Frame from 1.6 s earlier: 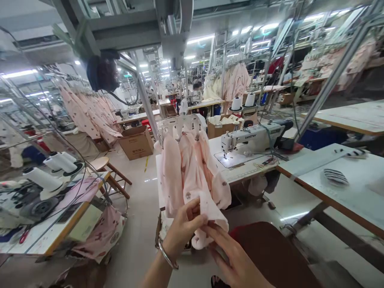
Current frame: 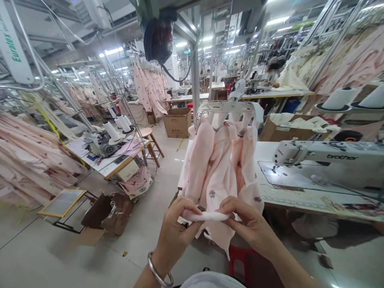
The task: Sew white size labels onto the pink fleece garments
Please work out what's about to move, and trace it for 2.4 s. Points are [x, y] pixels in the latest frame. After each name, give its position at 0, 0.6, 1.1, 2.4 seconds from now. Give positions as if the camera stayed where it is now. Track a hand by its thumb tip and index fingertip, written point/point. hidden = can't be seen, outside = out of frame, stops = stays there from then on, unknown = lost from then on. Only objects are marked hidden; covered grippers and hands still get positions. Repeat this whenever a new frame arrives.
pink fleece garment: [218, 196] [223, 189] [228, 190] [218, 194]
left hand: [201, 219]/[199, 218] [202, 211]/[201, 226] [213, 209]/[210, 211] unknown
right hand: [224, 216]/[220, 218] [232, 208]/[229, 208] [237, 202]/[228, 196] [217, 211]/[212, 202]

